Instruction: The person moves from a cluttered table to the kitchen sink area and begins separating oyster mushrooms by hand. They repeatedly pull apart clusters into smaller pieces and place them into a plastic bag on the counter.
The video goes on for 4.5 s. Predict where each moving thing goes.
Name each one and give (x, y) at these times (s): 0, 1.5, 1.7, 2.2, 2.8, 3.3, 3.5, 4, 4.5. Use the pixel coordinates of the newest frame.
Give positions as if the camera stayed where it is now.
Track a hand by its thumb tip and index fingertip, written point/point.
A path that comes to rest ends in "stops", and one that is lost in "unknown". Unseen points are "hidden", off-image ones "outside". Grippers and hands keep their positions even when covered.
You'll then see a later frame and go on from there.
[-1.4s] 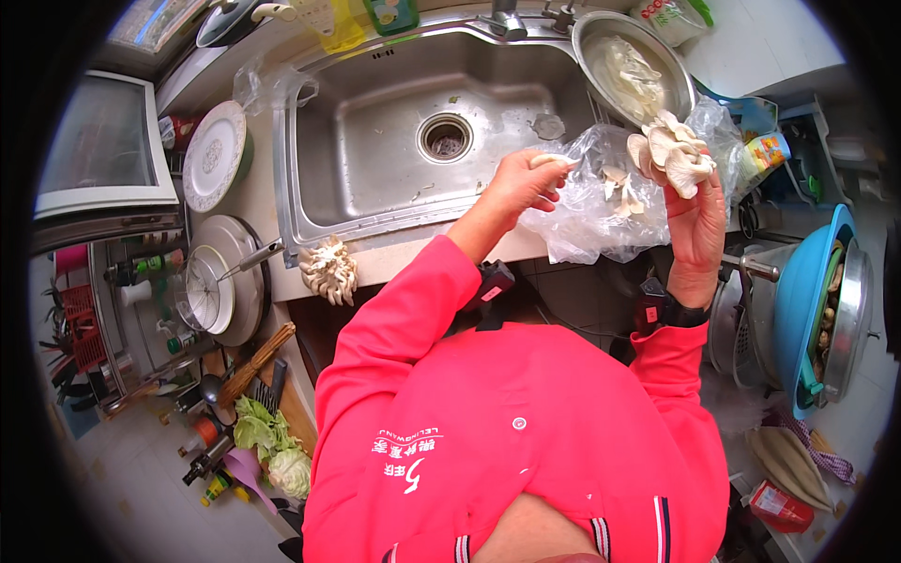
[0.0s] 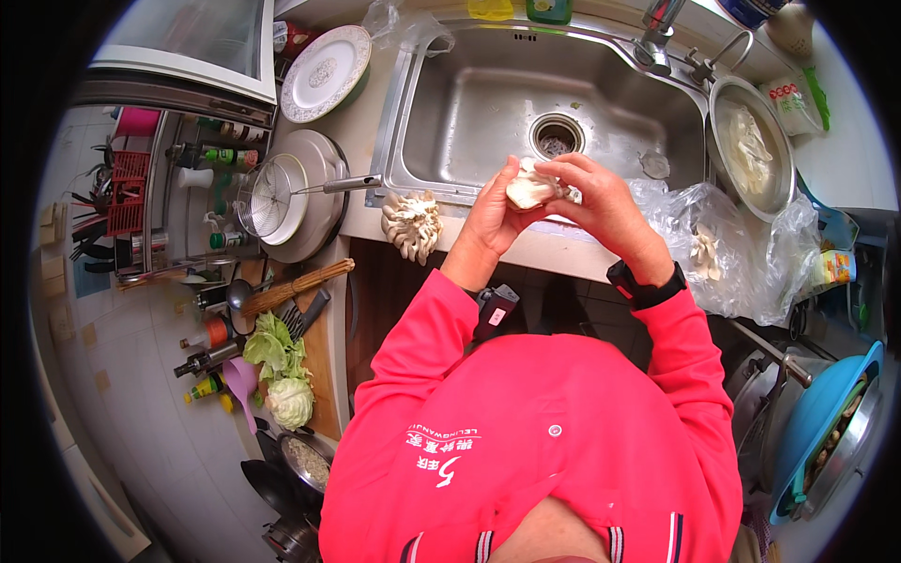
small oyster mushroom cluster: (535, 187) (499, 222) (510, 224) stops
single-cap oyster mushroom piece: hidden (551, 160) (537, 166) (514, 171) (519, 184) (528, 181) (532, 185) (520, 198) (701, 245)
left hand: (509, 155)/(536, 163) (496, 210)/(485, 192) (510, 187)/(503, 170) (507, 172)/(505, 159) (529, 177)/(525, 173) (521, 177)/(523, 180) (516, 175)/(517, 181) (517, 161)/(527, 168) (672, 227)/(676, 237)
right hand: (552, 199)/(543, 167) (563, 165)/(557, 160) (546, 169)/(544, 167) (548, 160)/(542, 157) (536, 178)/(534, 157) (534, 179)/(532, 159) (542, 177)/(530, 159) (567, 168)/(568, 135) (715, 244)/(717, 228)

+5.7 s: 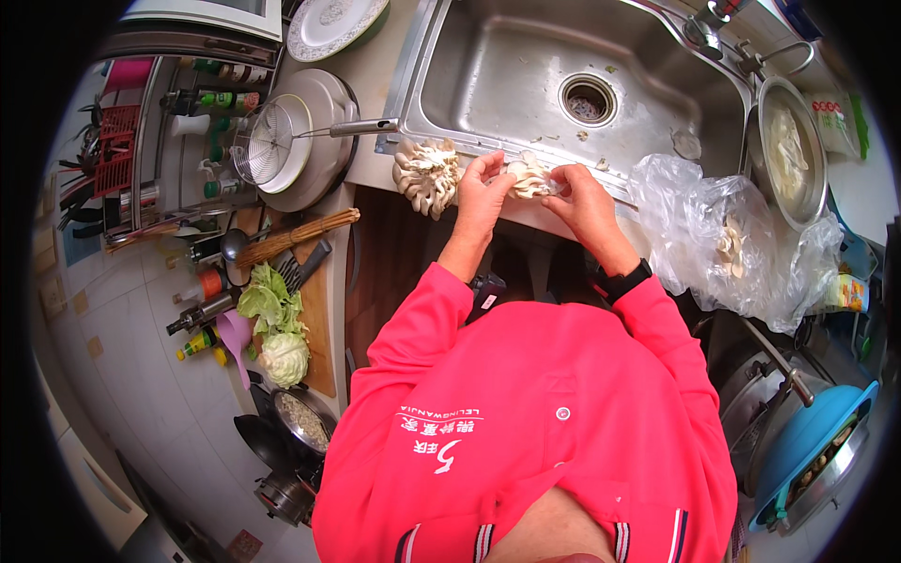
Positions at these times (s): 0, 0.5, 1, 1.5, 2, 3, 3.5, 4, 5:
small oyster mushroom cluster: (528, 177) (534, 173) (519, 182) (514, 185) (521, 188) (535, 194) stops
multi-cap oyster mushroom piece: hidden hidden (565, 149) (592, 138) (556, 165) (537, 158) (536, 158) (549, 149) (738, 240)
left hand: (516, 177)/(504, 153) (529, 189)/(510, 147) (516, 185)/(510, 158) (502, 188)/(494, 150) (542, 138)/(550, 143) (545, 163)/(544, 146) (550, 173)/(547, 148) (526, 131)/(545, 135) (507, 175)/(504, 156)
right hand: (545, 200)/(553, 178) (539, 189)/(549, 178) (565, 160)/(556, 161) (606, 146)/(580, 147) (563, 181)/(565, 150) (598, 156)/(594, 149) (594, 141)/(596, 124) (588, 157)/(583, 123) (747, 260)/(753, 258)

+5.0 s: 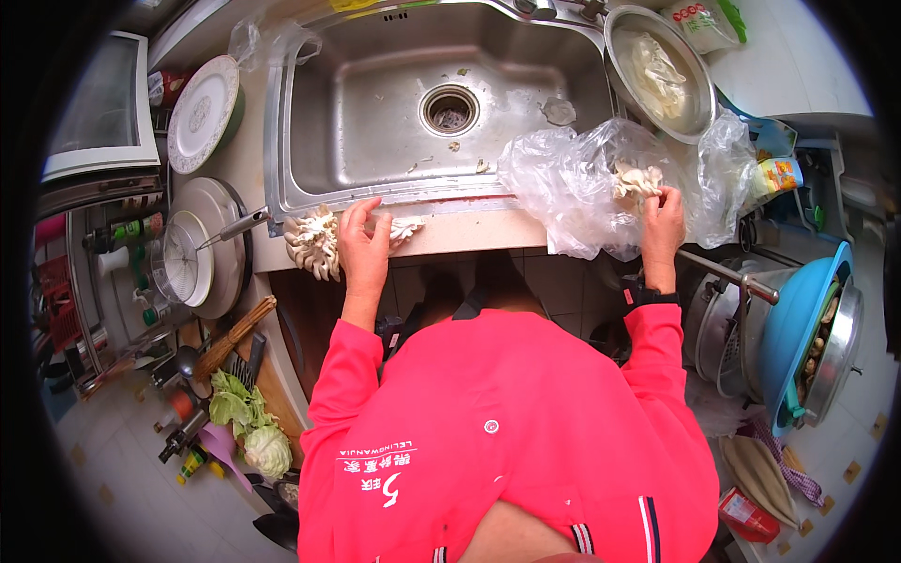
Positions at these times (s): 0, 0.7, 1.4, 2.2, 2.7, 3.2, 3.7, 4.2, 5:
left hand: (386, 216)/(378, 199) (505, 203)/(506, 192) (626, 180)/(624, 181) (627, 162)/(622, 169) (625, 164)/(620, 172) (629, 165)/(624, 176) (584, 137)/(586, 144) (380, 129)/(386, 108) (371, 217)/(373, 206)
right hand: (653, 194)/(660, 190) (664, 194)/(665, 191) (638, 198)/(644, 175) (642, 174)/(635, 169) (647, 179)/(644, 170) (650, 187)/(648, 171) (632, 179)/(630, 164) (427, 163)/(425, 127) (411, 230)/(412, 213)

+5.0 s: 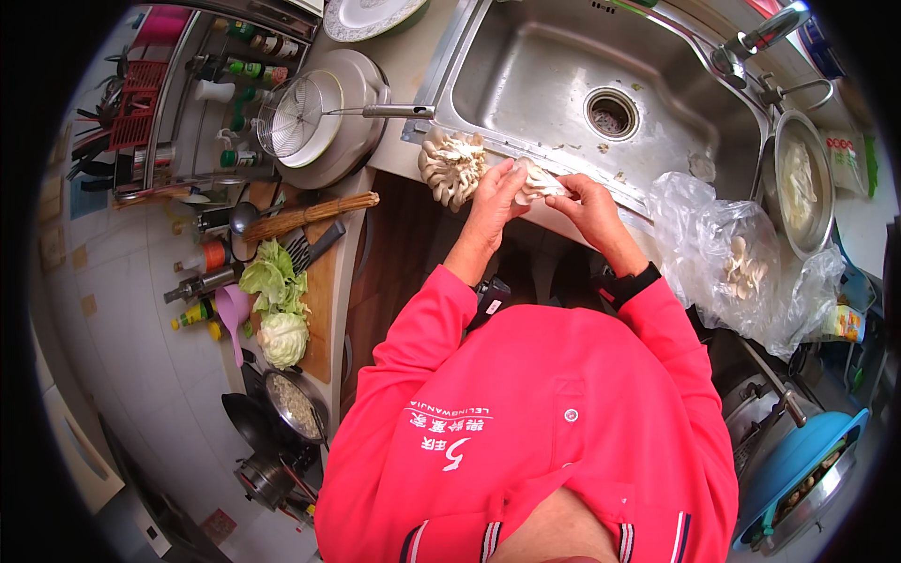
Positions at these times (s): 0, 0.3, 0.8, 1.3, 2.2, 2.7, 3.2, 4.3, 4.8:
small oyster mushroom cluster: (536, 182) (556, 176) (585, 172) (580, 169) (555, 196) (580, 198) stops
broad-cap oyster mushroom piece: hidden hidden hidden hidden (613, 158) (599, 166) (590, 156) (595, 155) (591, 138)
left hand: (519, 170)/(519, 162) (537, 152)/(543, 160) (575, 150)/(574, 152) (576, 176)/(573, 156) (547, 187)/(538, 154) (599, 155)/(592, 152) (587, 141)/(578, 144) (598, 143)/(600, 156) (587, 134)/(584, 133)
right hand: (547, 201)/(553, 186) (564, 195)/(566, 173) (581, 185)/(588, 158) (590, 173)/(586, 166) (619, 170)/(601, 165) (601, 170)/(583, 182) (611, 179)/(605, 167) (615, 156)/(612, 157) (635, 135)/(636, 124)

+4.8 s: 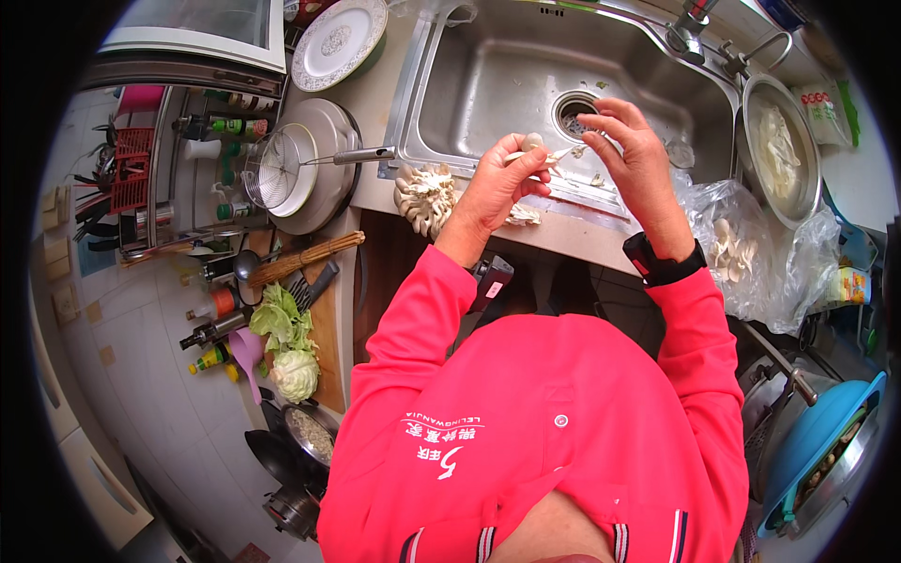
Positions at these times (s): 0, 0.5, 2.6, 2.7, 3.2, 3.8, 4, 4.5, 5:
small oyster mushroom cluster: (522, 215) (522, 215) (522, 215) (522, 215) (515, 210) (512, 200) (516, 198) (522, 189) (530, 179)
broad-cap oyster mushroom piece: (538, 152) (539, 153) (744, 249) (731, 245) hidden hidden hidden hidden hidden
left hand: (540, 147)/(540, 145) (550, 164)/(548, 148) (739, 265)/(734, 236) (691, 237)/(696, 216) (505, 228)/(515, 202) (514, 199)/(530, 199) (512, 190)/(533, 199) (533, 188)/(536, 197) (527, 178)/(533, 182)
right hand: (587, 138)/(587, 127) (565, 162)/(568, 159) (746, 261)/(751, 243) (753, 262)/(760, 242) (564, 239)/(563, 215) (549, 188)/(543, 191) (552, 195)/(541, 177) (558, 196)/(559, 192) (563, 170)/(555, 181)

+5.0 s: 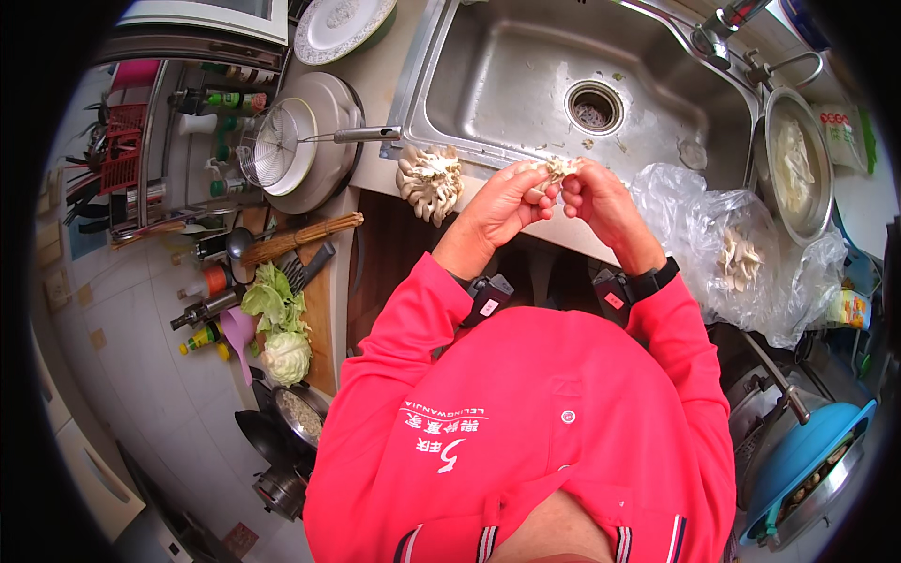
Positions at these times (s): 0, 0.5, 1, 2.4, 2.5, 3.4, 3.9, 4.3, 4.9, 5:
small oyster mushroom cluster: (552, 175) (532, 169) (536, 181) (543, 162) (549, 161) (551, 161) (567, 167) (555, 165) (564, 164) (567, 163)
left hand: (539, 169)/(545, 173) (521, 158)/(538, 165) (540, 165)/(549, 177) (541, 156)/(552, 153) (544, 157)/(557, 151) (565, 177)/(559, 165) (567, 171)/(569, 155) (561, 160)/(563, 148) (577, 144)/(572, 157) (578, 146)/(571, 158)
right hand: (577, 163)/(568, 174) (615, 139)/(609, 129) (559, 177)/(556, 168) (625, 116)/(621, 108) (618, 125)/(618, 119) (570, 175)/(566, 155) (613, 137)/(598, 129) (610, 141)/(596, 133) (589, 156)/(581, 149) (587, 159)/(576, 149)

